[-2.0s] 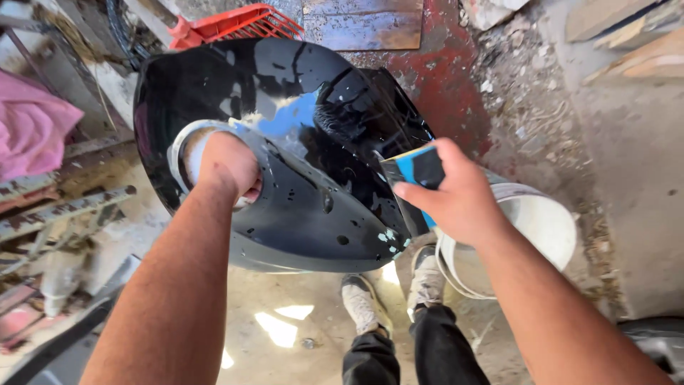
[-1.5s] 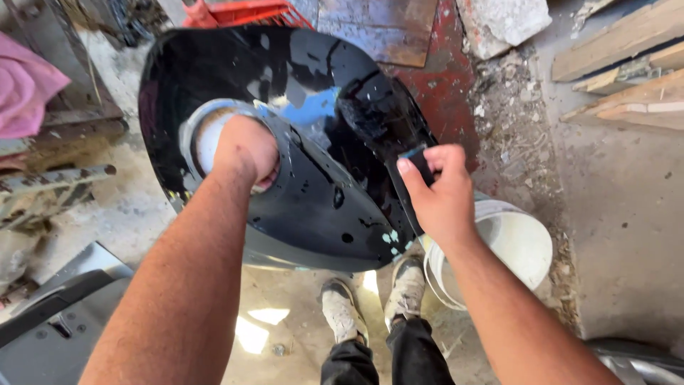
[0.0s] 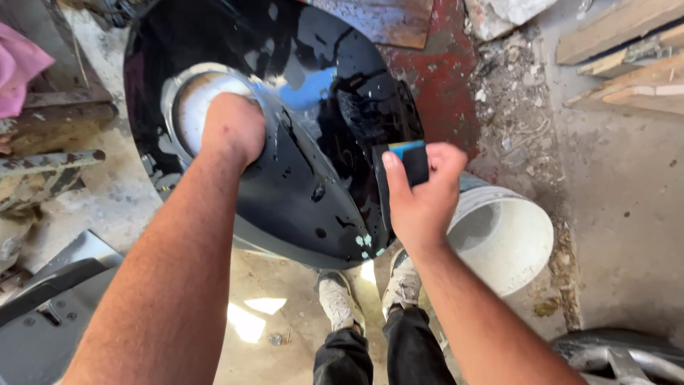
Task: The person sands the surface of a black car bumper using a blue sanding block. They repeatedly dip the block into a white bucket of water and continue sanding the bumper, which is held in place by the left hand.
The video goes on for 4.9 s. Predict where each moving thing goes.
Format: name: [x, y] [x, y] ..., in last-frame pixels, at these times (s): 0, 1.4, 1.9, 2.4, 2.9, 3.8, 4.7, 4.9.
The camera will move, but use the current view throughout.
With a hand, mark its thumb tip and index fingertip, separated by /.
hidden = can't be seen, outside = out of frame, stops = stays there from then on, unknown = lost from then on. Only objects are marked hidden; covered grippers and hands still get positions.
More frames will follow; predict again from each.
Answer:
blue and black sanding block: [404, 171] [406, 185] [407, 194] [403, 180] [403, 186] [405, 181] [398, 175] [401, 189]
right hand: [385, 156]/[427, 151] [385, 167]/[431, 165] [395, 178]/[419, 177] [381, 180]/[409, 154] [385, 191]/[416, 164] [381, 187]/[409, 161] [375, 174]/[408, 135] [382, 186]/[416, 148]

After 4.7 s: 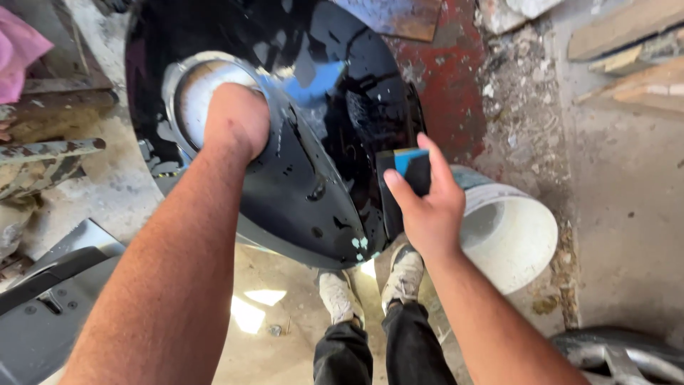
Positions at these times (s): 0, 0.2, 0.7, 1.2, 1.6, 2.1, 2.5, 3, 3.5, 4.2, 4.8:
blue and black sanding block: [404, 178] [407, 192] [409, 184] [407, 171] [408, 192] [407, 168] [403, 185] [402, 172] [405, 167] [405, 177] [404, 177]
right hand: [381, 175]/[416, 137] [388, 188]/[424, 151] [384, 186]/[427, 145] [384, 169]/[427, 127] [385, 194]/[427, 151] [379, 168]/[423, 126] [379, 184]/[421, 143] [374, 175]/[418, 130] [375, 167]/[417, 124] [379, 182]/[423, 137] [379, 182]/[421, 140]

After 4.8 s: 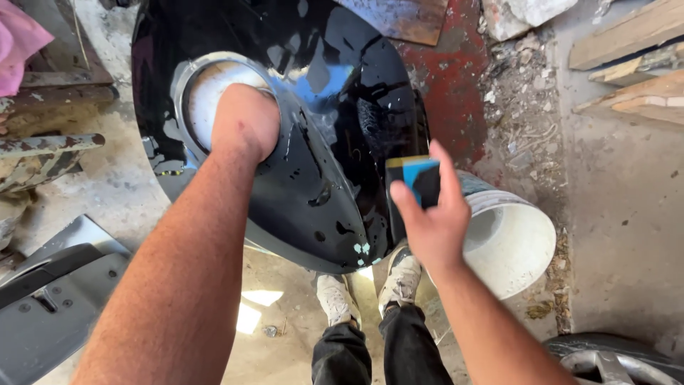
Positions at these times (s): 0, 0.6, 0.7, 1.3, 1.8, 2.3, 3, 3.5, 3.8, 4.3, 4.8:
blue and black sanding block: [413, 185] [414, 197] [413, 185] [412, 186] [412, 199] [413, 186] [390, 234] [454, 277] [406, 255] [410, 261] [425, 269]
left hand: [268, 105]/[269, 119] [267, 104]/[268, 118] [269, 104]/[271, 118] [267, 107]/[267, 121] [264, 104]/[260, 116] [261, 101]/[260, 117] [257, 101]/[255, 123] [255, 107]/[251, 118] [249, 107]/[245, 117] [246, 106]/[244, 114] [243, 108]/[242, 114]
right hand: [387, 189]/[431, 149] [387, 198]/[429, 158] [386, 185]/[429, 146] [387, 185]/[429, 146] [387, 198]/[427, 160] [384, 188]/[427, 148] [366, 240]/[400, 197] [440, 309]/[438, 227] [405, 284]/[401, 196] [410, 292]/[401, 211] [423, 301]/[406, 223]

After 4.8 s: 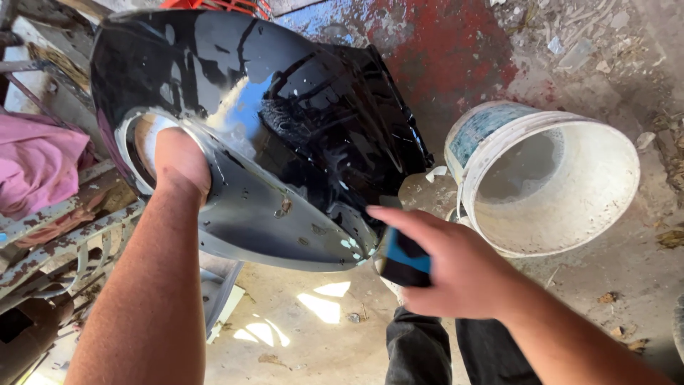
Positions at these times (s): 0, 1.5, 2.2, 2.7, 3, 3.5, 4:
blue and black sanding block: [406, 258] [355, 229] [341, 218] [350, 231] [348, 235] [338, 219] [325, 207]
left hand: [199, 142]/[209, 145] [225, 138]/[234, 148] [222, 138]/[233, 148] [216, 137]/[233, 147] [220, 138]/[234, 146] [227, 131]/[239, 140] [227, 132]/[238, 139]
right hand: [411, 295]/[372, 210] [356, 259]/[354, 211] [341, 248]/[337, 201] [349, 260]/[347, 212] [346, 263]/[343, 217] [337, 252]/[335, 202] [322, 238]/[321, 188]

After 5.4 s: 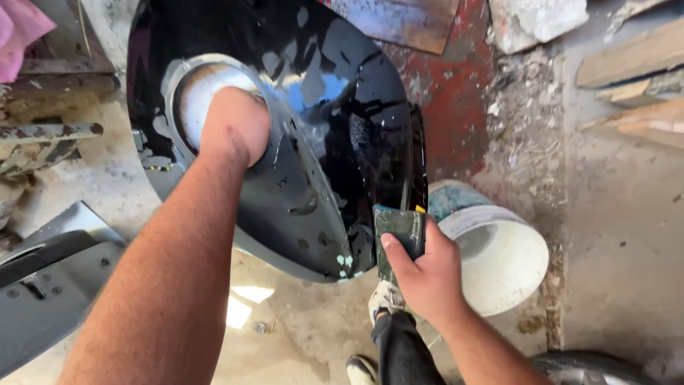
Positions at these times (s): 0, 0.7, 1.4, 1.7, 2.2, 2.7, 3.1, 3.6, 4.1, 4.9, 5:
blue and black sanding block: [399, 235] [389, 238] [382, 236] [378, 234] [373, 228] [375, 237] [412, 224] [397, 194] [400, 192] [402, 202] [400, 191]
right hand: [389, 242]/[393, 230] [384, 261]/[382, 218] [360, 257]/[382, 214] [362, 255]/[380, 214] [353, 243]/[376, 206] [356, 253]/[379, 214] [387, 227]/[431, 201] [384, 195]/[403, 176] [383, 192]/[407, 176] [387, 206]/[405, 189] [387, 193]/[406, 178]

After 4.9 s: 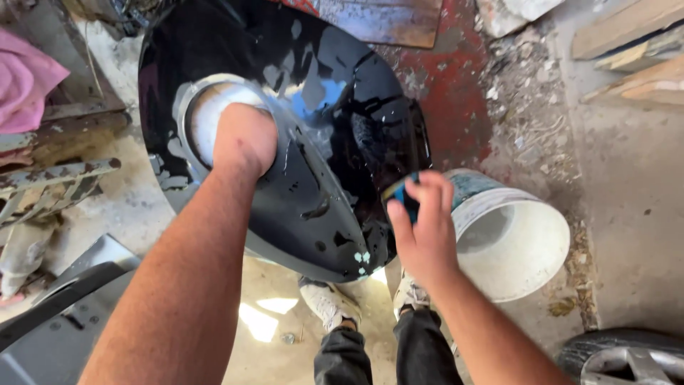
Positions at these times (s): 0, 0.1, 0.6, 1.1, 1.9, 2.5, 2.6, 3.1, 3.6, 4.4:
left hand: [265, 121]/[265, 134] [259, 128]/[262, 140] [268, 123]/[263, 138] [259, 128]/[258, 140] [264, 122]/[261, 133] [266, 121]/[266, 134] [267, 124]/[265, 137] [250, 122]/[263, 137] [266, 120]/[263, 135] [265, 119]/[265, 133]

